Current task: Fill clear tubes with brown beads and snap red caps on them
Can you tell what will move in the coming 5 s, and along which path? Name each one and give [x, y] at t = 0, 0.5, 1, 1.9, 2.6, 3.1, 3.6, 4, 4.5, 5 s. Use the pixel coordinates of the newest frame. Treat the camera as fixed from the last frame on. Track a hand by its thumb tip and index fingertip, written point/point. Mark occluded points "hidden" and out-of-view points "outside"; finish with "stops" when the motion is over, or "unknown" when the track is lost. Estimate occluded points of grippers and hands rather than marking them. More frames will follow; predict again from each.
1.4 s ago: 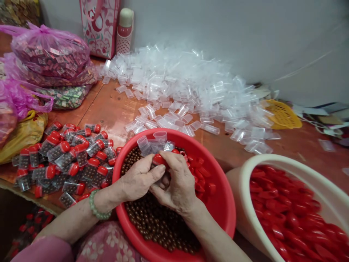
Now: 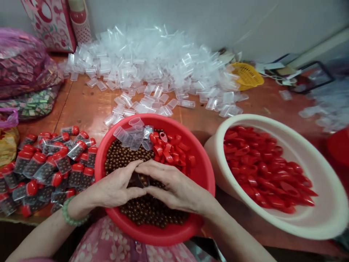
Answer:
clear tube with brown beads: [142, 179] [134, 167] [124, 162] [129, 160] [131, 160] [129, 163] [125, 156] [129, 157] [132, 163] [131, 162]
red plastic cap: hidden hidden hidden [166, 141] [166, 147] [149, 160] [142, 165] [140, 165] [143, 151] [149, 151]
left hand: [147, 191]/[150, 163] [143, 173]/[145, 168] [138, 165]/[134, 161] [140, 168]/[139, 164] [141, 168]/[141, 162] [145, 172]/[140, 165] [141, 165]/[136, 157] [141, 168]/[137, 159] [146, 173]/[140, 168] [143, 169]/[139, 166]
right hand: [145, 186]/[132, 173] [147, 169]/[149, 169] [149, 145]/[148, 137] [168, 142]/[167, 133] [161, 149]/[161, 138] [155, 150]/[163, 144] [151, 155]/[148, 143] [140, 168]/[135, 155] [145, 156]/[143, 147] [150, 158]/[146, 151]

